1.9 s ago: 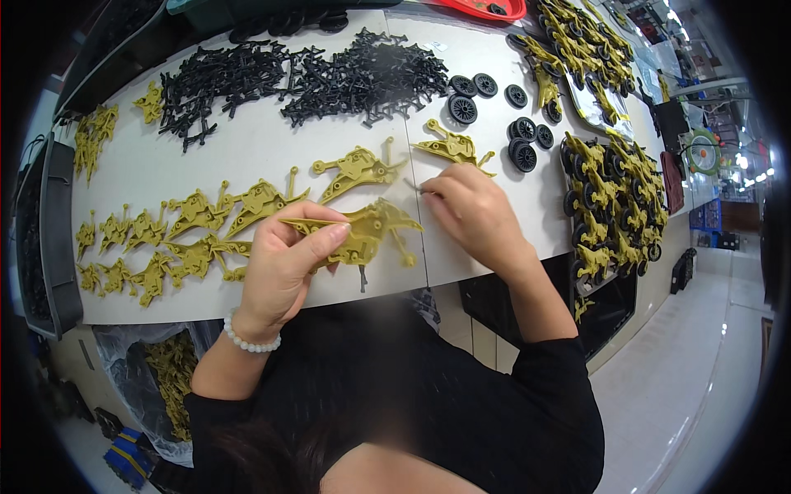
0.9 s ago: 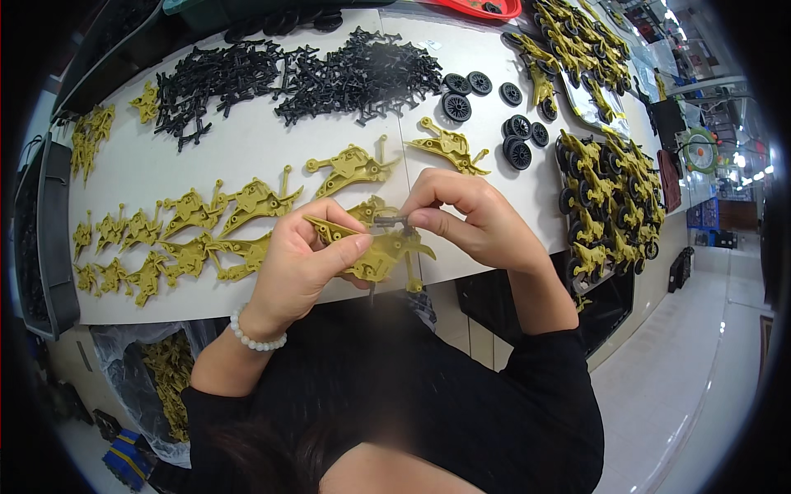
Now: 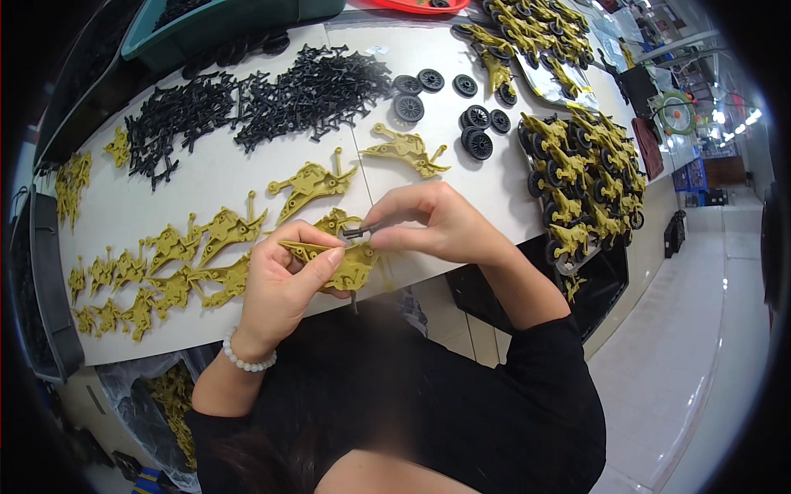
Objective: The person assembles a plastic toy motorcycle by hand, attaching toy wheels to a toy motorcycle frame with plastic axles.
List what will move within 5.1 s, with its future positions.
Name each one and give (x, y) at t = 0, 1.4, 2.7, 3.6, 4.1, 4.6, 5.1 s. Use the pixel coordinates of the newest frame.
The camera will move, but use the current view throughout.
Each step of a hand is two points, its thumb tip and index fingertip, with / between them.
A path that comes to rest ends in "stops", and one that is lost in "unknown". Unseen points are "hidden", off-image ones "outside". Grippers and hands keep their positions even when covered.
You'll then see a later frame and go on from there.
yellow motorcycle frame half: (350, 264) (369, 223) (341, 216) (347, 222) (340, 221) stops
yellow motorcycle frame half: (407, 149) (407, 149) (405, 147) (352, 237) (345, 233) (351, 228) (347, 227)
black toy handlebar: (363, 230) (375, 182) (342, 171) (360, 180) (348, 174) stops
black spoked toy wheel: (476, 143) (419, 223) (394, 208) (401, 215) stops
black spoked toy wheel: (480, 146) (446, 216) (318, 262) (328, 270) (319, 268) stops
left hand: (335, 253)/(338, 248) (318, 208)/(358, 197) (276, 208)/(334, 197) (264, 210)/(347, 207) (303, 214)/(340, 201) (285, 215)/(339, 202) (313, 228)/(334, 205)
right hand: (378, 244)/(369, 226) (432, 247)/(439, 185) (427, 161)/(424, 130) (362, 234)/(338, 216) (364, 224)/(349, 178) (404, 209)/(385, 178) (388, 221)/(378, 180)

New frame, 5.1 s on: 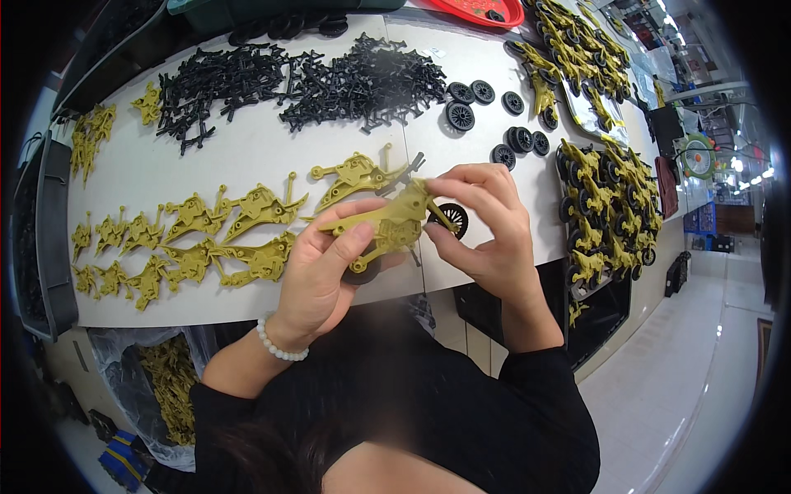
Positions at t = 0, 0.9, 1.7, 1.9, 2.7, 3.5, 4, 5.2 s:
yellow motorcycle frame half: (389, 214) (394, 236) (381, 232) (378, 228) (351, 196) (345, 197) (334, 201) (612, 220)
yellow motorcycle frame half: (393, 225) (398, 245) (386, 241) (385, 237) (359, 213) (352, 213) (342, 211) (612, 220)
black toy handlebar: (403, 174) (429, 208) (395, 200) (380, 193) (308, 194) (306, 206) (298, 199) hidden
black spoked toy wheel: (447, 221) (454, 221) (443, 223) (439, 215) (403, 188) (392, 181) (374, 164) (622, 238)
black spoked toy wheel: (360, 263) (357, 267) (360, 274) (360, 276) (381, 256) (378, 255) (374, 260) (578, 197)
left hand: (361, 221)/(381, 200) (396, 262)/(392, 222) (390, 255)/(391, 230) (379, 249)/(386, 232) (357, 241)/(366, 213) (364, 241)/(355, 199) (354, 227)/(357, 201) (446, 287)/(438, 208)
right hand: (434, 225)/(434, 183) (430, 234)/(431, 213) (401, 235)/(400, 208) (392, 231)/(396, 213) (387, 252)/(393, 220) (386, 237)/(386, 218) (399, 233)/(387, 212) (630, 223)/(636, 209)

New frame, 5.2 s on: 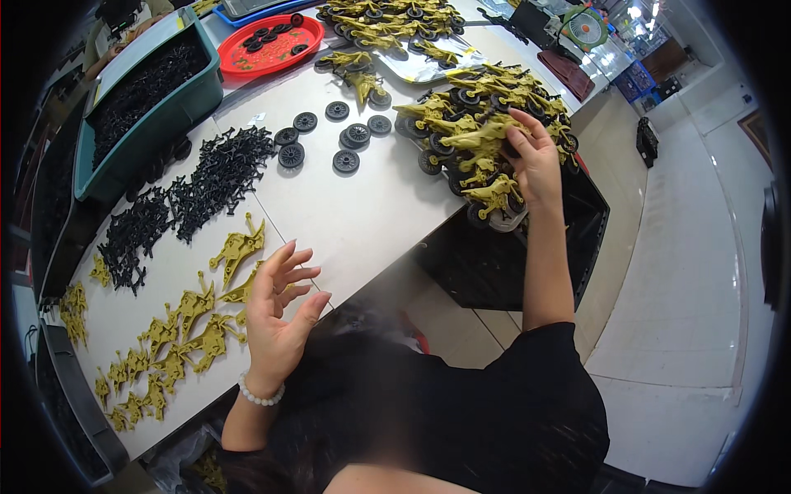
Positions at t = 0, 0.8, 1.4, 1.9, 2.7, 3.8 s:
yellow motorcycle frame half: (484, 138) (439, 136) (439, 136) (439, 136) hidden hidden
yellow motorcycle frame half: (486, 138) (440, 134) (440, 134) (440, 134) hidden hidden
yellow motorcycle frame half: hidden (262, 283) (278, 286) (268, 287) (269, 291) (266, 279)
black spoked toy wheel: (290, 158) (290, 158) (293, 154) (291, 156) (270, 250) (262, 237)
black spoked toy wheel: (290, 154) (290, 154) (295, 151) (302, 153) (280, 244) (281, 318)
left hand: (326, 297)/(289, 241) (273, 310)/(244, 278) (290, 301)/(264, 281) (274, 294)/(282, 266) (214, 271)/(285, 259) (233, 270)/(264, 252)
right hand: (508, 127)/(509, 111) (344, 187)/(338, 174) (301, 161)/(297, 139) (300, 164)/(300, 139) (304, 256)/(270, 232) (309, 333)/(268, 305)

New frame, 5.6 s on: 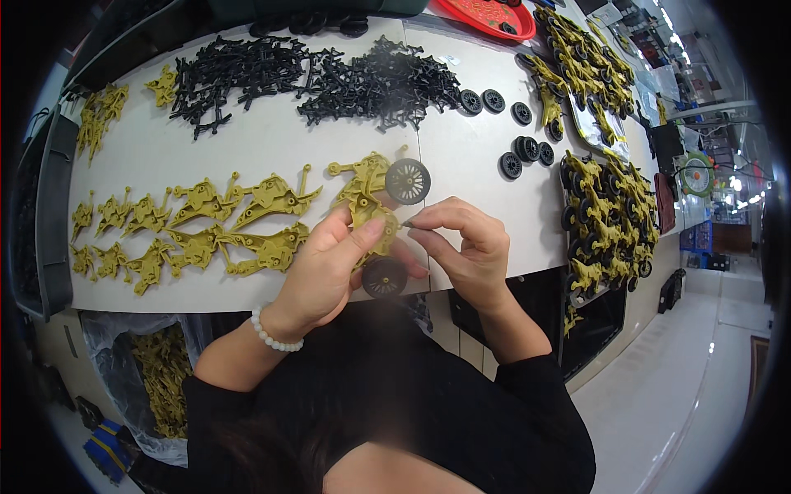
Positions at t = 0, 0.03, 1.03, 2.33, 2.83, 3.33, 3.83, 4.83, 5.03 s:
yellow motorcycle frame half: (373, 222) (373, 222) (343, 232) (331, 235) (359, 247) (356, 253) (354, 255) (357, 281) (354, 280)
black spoked toy wheel: (407, 182) (406, 180) (378, 194) (368, 201) (405, 232) (403, 238) (399, 246) (399, 278) (397, 275)
black spoked toy wheel: (384, 278) (384, 278) (346, 283) (327, 288) (338, 301) (334, 303) (329, 306) (327, 330) (326, 327)
small black toy kickstand: (405, 225) (405, 225) (375, 241) (362, 249) (384, 276) (381, 280) (375, 286) hidden hidden
black toy handlebar: hidden hidden hidden (326, 61) (341, 205) (342, 219) (341, 214) (334, 220) (366, 193)
left hand: (377, 216)/(400, 200) (378, 216)/(400, 200) (329, 219)/(362, 215) (305, 234)/(353, 218) (344, 271)/(381, 247) (344, 276)/(377, 261) (339, 276)/(376, 258) (345, 299)/(370, 295) (343, 297)/(373, 289)
right hand: (415, 234)/(416, 221) (415, 236)/(417, 222) (372, 104)/(371, 95) (337, 72)/(338, 62) (354, 209)/(352, 203) (352, 220)/(351, 211) (374, 180)/(361, 176) (356, 220)/(351, 204) (376, 201)/(373, 191)

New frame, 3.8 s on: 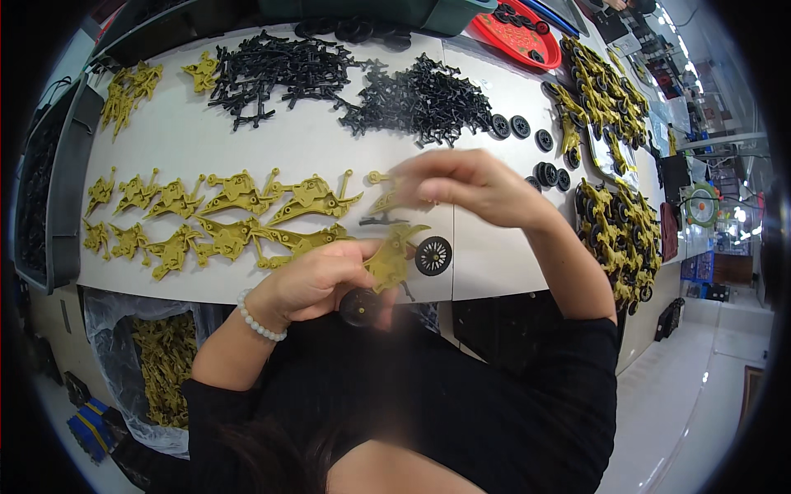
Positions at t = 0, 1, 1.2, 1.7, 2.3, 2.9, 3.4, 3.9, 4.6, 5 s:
yellow motorcycle frame half: (389, 261) (389, 286) (387, 284) (397, 284) (394, 284) (393, 275) (407, 264) (405, 262) stops
yellow motorcycle frame half: (393, 194) (393, 194) (393, 194) (393, 194) (393, 194) (424, 168) (415, 273) (411, 270) (410, 256) (409, 258)
black spoked toy wheel: (433, 256) (430, 285) (428, 283) (438, 284) (437, 286) (441, 269) (448, 256) (455, 241) (447, 234) (450, 236)
black spoked toy wheel: (361, 308) (356, 330) (356, 328) (363, 325) (358, 321) (365, 316) hidden hidden (387, 305) (387, 306)
small black toy kickstand: (407, 291) hidden hidden hidden hidden hidden hidden hidden (433, 277) (433, 281)
black toy handlebar: (381, 221) (372, 225) (409, 204) (391, 260) (400, 249) (393, 235) (403, 227) (397, 222) stops
left hand: (375, 279)/(409, 265) (378, 302)/(400, 300) (376, 300)/(403, 295) (378, 302)/(403, 301) (377, 300)/(400, 299) (380, 265)/(417, 274) (380, 208)/(438, 254) (411, 260)/(429, 259) (414, 272)/(429, 257) (413, 275)/(430, 260)
right hand: (415, 193)/(402, 187) (389, 228)/(387, 213) (413, 212)/(411, 203) (401, 253)/(393, 253) (403, 267)/(398, 255) (440, 195)/(440, 161) (440, 245)/(433, 254) (417, 252)/(422, 238) (435, 253)/(428, 217) (437, 251)/(430, 220)

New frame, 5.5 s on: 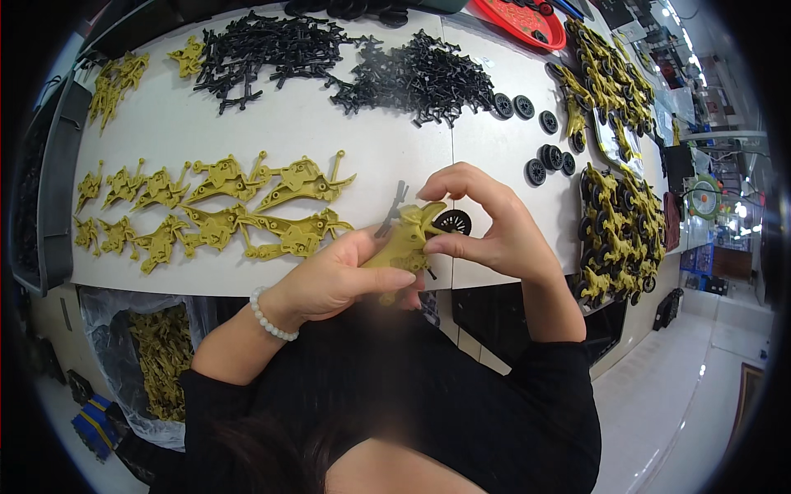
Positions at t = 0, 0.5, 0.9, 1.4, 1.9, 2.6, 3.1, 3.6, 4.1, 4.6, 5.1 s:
yellow motorcycle frame half: (400, 245) (405, 253) (402, 245) (378, 203) (375, 219) (445, 231) (623, 280) (604, 271) hidden hidden hidden
yellow motorcycle frame half: (405, 249) (412, 259) (409, 252) (385, 210) (381, 233) (450, 240) (624, 281) (605, 271) hidden hidden hidden
black spoked toy wheel: (451, 226) (463, 231) (469, 226) (433, 174) (435, 221) (498, 230) (637, 300) hidden hidden hidden hidden
black spoked toy wheel: (383, 296) (387, 282) (390, 271) (393, 256) (415, 270) (444, 288) (604, 281) hidden hidden hidden hidden
small black toy kickstand: (430, 272) (435, 267) (438, 264) (429, 221) (435, 250) (477, 271) hidden hidden hidden hidden hidden
black toy handlebar: (393, 209) (403, 227) (400, 216) (348, 173) (331, 211) (439, 203) hidden hidden hidden hidden hidden
yellow motorcycle frame half: (302, 235) (302, 235) (302, 235) (302, 235) (302, 235) (302, 235) (302, 235) (302, 235) (303, 236) (364, 236) (371, 233)
left hand: (409, 276)/(425, 253) (421, 283)/(433, 259) (417, 265)/(426, 253) (385, 216)/(406, 208) (387, 253)/(388, 216) (446, 265)/(451, 239) (473, 304)/(489, 247) (442, 284)/(460, 237) (294, 265)/(282, 230) (357, 267)/(359, 221) (370, 260)/(358, 234)
right hand: (428, 247)/(425, 201) (424, 247)/(420, 230) (428, 233)/(420, 221) (434, 236)/(432, 205) (409, 257)/(426, 237) (481, 250)/(483, 215) (638, 295)/(637, 285) (609, 278)/(617, 271) (567, 240)/(576, 223) (516, 151)/(519, 140) (473, 110)/(481, 100)

